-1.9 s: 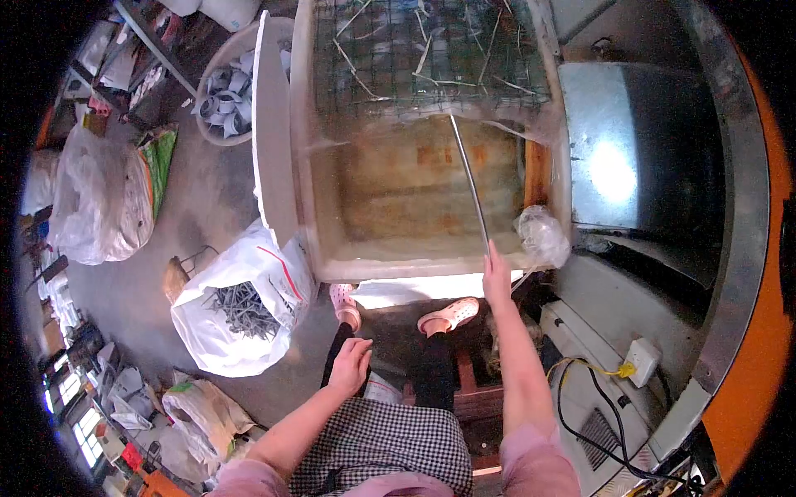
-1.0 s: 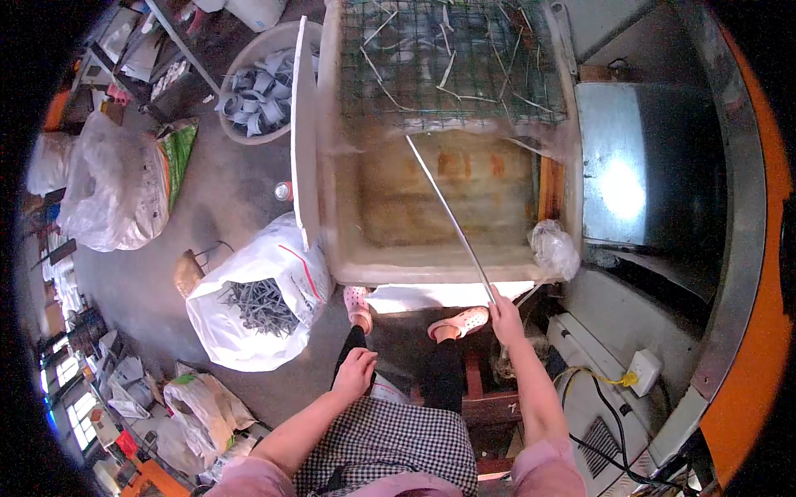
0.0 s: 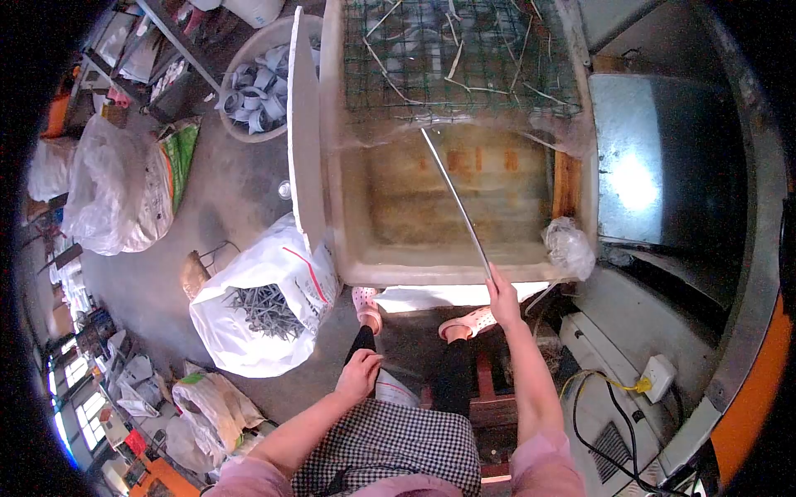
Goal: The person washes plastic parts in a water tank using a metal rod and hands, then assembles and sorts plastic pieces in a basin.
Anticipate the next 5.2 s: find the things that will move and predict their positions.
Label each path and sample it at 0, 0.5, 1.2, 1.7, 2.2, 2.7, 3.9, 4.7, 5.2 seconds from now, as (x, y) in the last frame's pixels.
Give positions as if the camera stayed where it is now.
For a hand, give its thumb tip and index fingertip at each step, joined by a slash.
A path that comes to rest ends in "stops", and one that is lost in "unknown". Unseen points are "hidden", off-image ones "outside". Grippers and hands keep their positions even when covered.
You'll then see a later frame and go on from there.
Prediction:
long metal rod: (458, 203) (449, 174) (469, 172) (432, 257) (450, 427) (594, 460) (616, 403) (624, 385) (626, 390)
thin beige cord: hidden hidden hidden (557, 376) (564, 358) (553, 418) (555, 410) (562, 406) (556, 402)
left hand: (379, 366)/(380, 359) (404, 355)/(407, 344) (414, 345)/(416, 334) (373, 329)/(368, 313) (319, 411)/(317, 394) (506, 449)/(495, 432) (464, 412)/(456, 396) (489, 397)/(482, 385) (482, 402)/(476, 390)
right hand: (489, 281)/(490, 264) (467, 226)/(470, 209) (476, 227)/(479, 213) (418, 301)/(419, 291) (551, 406)/(557, 391) (555, 447)/(559, 438) (559, 449)/(565, 437) (569, 444)/(573, 432) (557, 445)/(562, 429)

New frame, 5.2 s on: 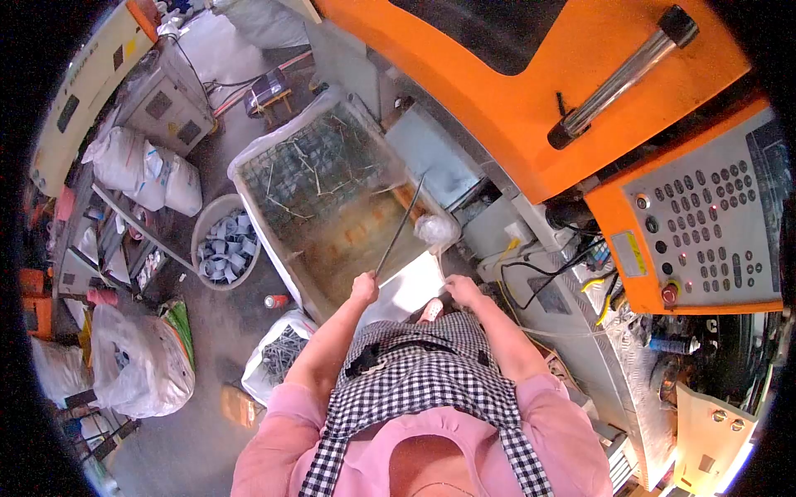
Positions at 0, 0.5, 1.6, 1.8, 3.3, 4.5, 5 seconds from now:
long metal rod: (400, 226) (362, 244) (314, 251) (314, 251) (314, 251) (314, 251) (311, 259)
grey plastic jug top with handle: hidden (372, 218) (356, 232) (359, 240) (350, 234) (353, 248) (335, 220)
thin beige cord: (445, 281) (437, 301) hidden hidden hidden hidden (458, 295)
left hand: (378, 281)/(376, 281) (341, 329)/(337, 319) (348, 305)/(339, 305) (357, 264)/(349, 259) (367, 265)/(364, 257) (347, 283)/(338, 276) (300, 361)/(288, 356)
right hand: (446, 287)/(447, 281) (437, 296)/(439, 292) (360, 233)/(372, 230) (369, 242)/(374, 239) (363, 256)/(366, 237) (355, 254)/(363, 244) (327, 301)/(333, 295)

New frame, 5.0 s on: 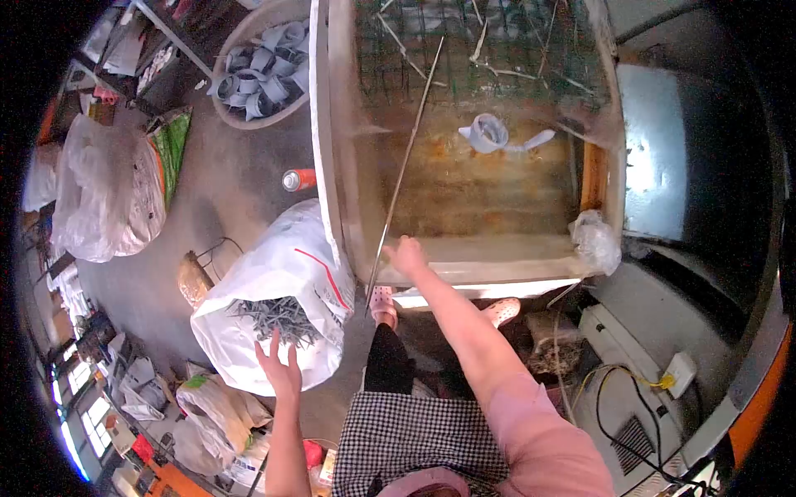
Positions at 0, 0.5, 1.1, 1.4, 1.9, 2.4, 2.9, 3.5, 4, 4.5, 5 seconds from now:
long metal rod: (404, 168) (462, 170) (611, 301) (600, 255) (612, 284) (610, 283) (582, 216) (548, 160) (525, 318) (414, 335) hidden
grey plastic jug top with handle: (489, 132) (489, 132) (529, 136) (524, 137) (542, 132) (544, 132) hidden hidden hidden hidden hidden
left hand: (291, 350)/(275, 331) (302, 380)/(292, 363) (354, 418)/(350, 402) (366, 413)/(360, 396) (372, 413)/(370, 397) (377, 411)/(377, 396) (380, 399)/(380, 384) (378, 386)/(380, 371) (282, 433)/(279, 423) (224, 461)/(223, 455) (224, 445)/(225, 443)
right hand: (387, 246)/(401, 238) (466, 287)/(467, 285) (586, 371)/(594, 352) (572, 317)/(576, 301) (573, 373)/(577, 361) (573, 368)/(577, 354) (560, 293)/(564, 280) (536, 203)/(537, 196) (528, 390)/(534, 376) (443, 345)/(468, 330) (426, 395)/(447, 390)

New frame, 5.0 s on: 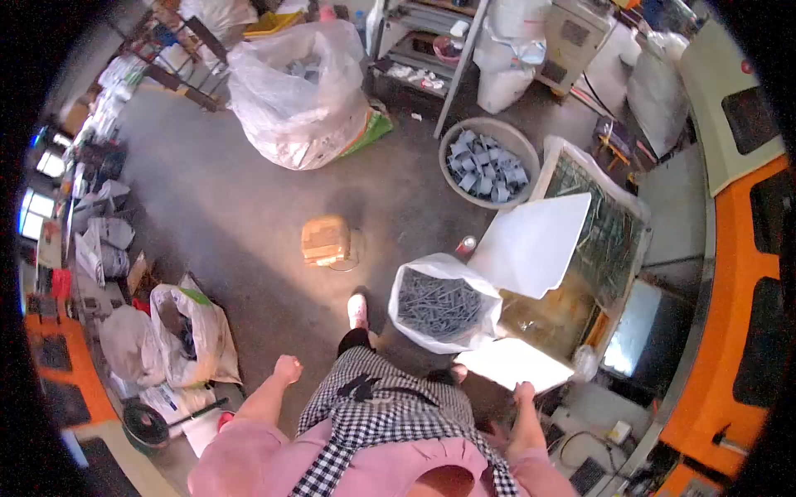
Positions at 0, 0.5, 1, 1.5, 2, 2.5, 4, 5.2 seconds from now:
grey plastic jug top with handle: hidden hidden hidden hidden hidden hidden (463, 170) (478, 111)
left hand: (299, 369)/(294, 368) (241, 258)/(240, 259) (304, 160)/(302, 152) (298, 79)/(295, 74) (286, 132)/(279, 137) (377, 100)/(379, 101) (417, 127)/(418, 124) (465, 118)/(462, 119)
right hand: (513, 383)/(520, 386) (448, 297)/(454, 291) (445, 202)/(446, 198) (321, 66)/(318, 63) (348, 75)/(350, 68) (383, 248)/(389, 251) (458, 181)/(462, 181) (467, 156)/(471, 155)

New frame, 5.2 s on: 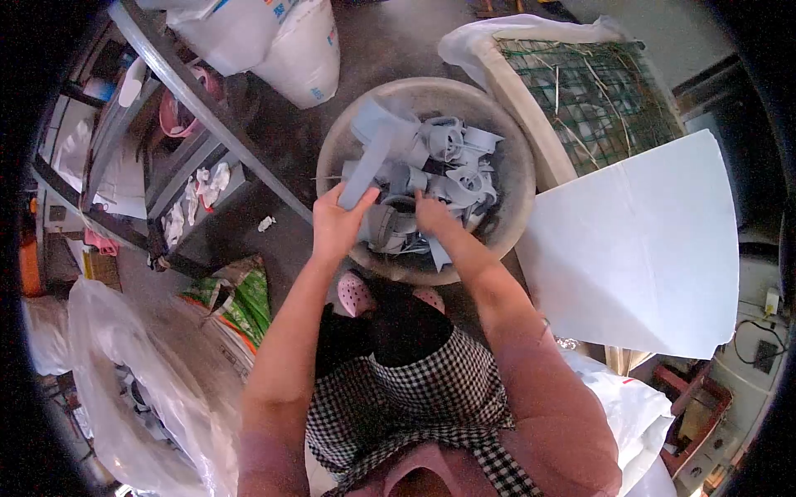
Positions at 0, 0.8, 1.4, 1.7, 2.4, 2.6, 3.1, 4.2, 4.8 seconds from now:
grey plastic jug top with handle: (377, 139) (358, 182) (295, 179) (304, 166) (337, 128) (369, 129) (391, 121) hidden hidden
grey plastic jug top with handle: (400, 209) (412, 169) (357, 161) (359, 161) (383, 153) (396, 165) (412, 169) hidden hidden
grey plastic jug top with handle: (465, 186) (465, 186) (459, 178) (421, 161) (437, 181) (442, 190) (452, 184) (449, 201) (381, 196)
left hand: (373, 190)/(367, 194) (370, 196)/(384, 195) (328, 189)/(339, 198) (378, 198)/(373, 190) (418, 223)/(394, 206) (424, 241)/(403, 219) (436, 217)/(412, 196) (151, 363)/(116, 368) (330, 209)/(322, 201)
right hand: (420, 207)/(424, 196) (380, 209)/(386, 202) (476, 199)/(488, 189) (440, 164)/(436, 176) (437, 193)/(446, 149) (439, 191)/(436, 156) (446, 194)/(451, 170) (469, 222)/(467, 195) (405, 195)/(398, 165)

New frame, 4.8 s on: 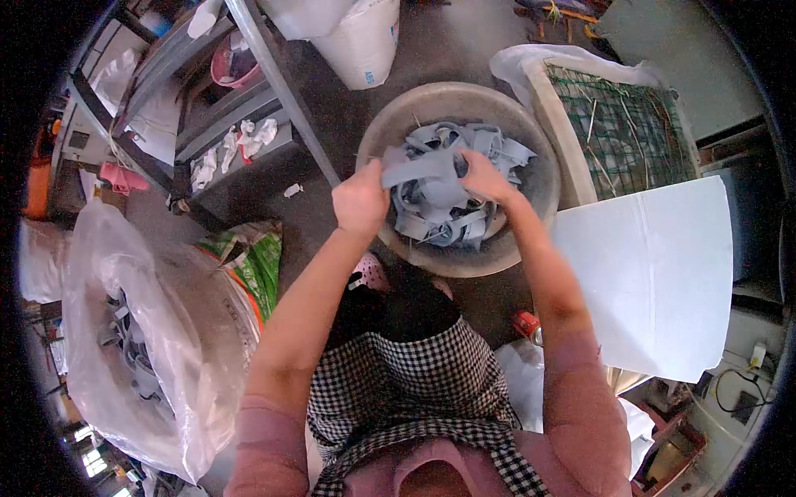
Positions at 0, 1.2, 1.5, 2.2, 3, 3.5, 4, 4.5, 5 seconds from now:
grey plastic jug top with handle: (432, 176) (440, 161) (425, 145) (415, 123) (408, 106) (505, 156) (546, 262) (524, 270) (495, 238)
grey plastic jug top with handle: hidden hidden hidden (452, 182) (512, 170) (520, 200) (503, 166) (491, 178) (476, 161)
left hand: (384, 177)/(379, 168) (415, 173)/(402, 169) (397, 160)/(392, 170) (370, 144)/(373, 170) (392, 156)/(407, 160) (451, 186)/(447, 175) (476, 246)/(475, 224) (468, 256)/(467, 230) (440, 228)/(457, 209)
right hand: (451, 181)/(447, 155) (479, 198)/(483, 180) (438, 218)/(438, 191) (448, 184)/(458, 174) (520, 201)/(541, 162) (522, 221)/(550, 198) (534, 186)/(538, 135) (501, 189)/(510, 163) (528, 177)/(536, 158)

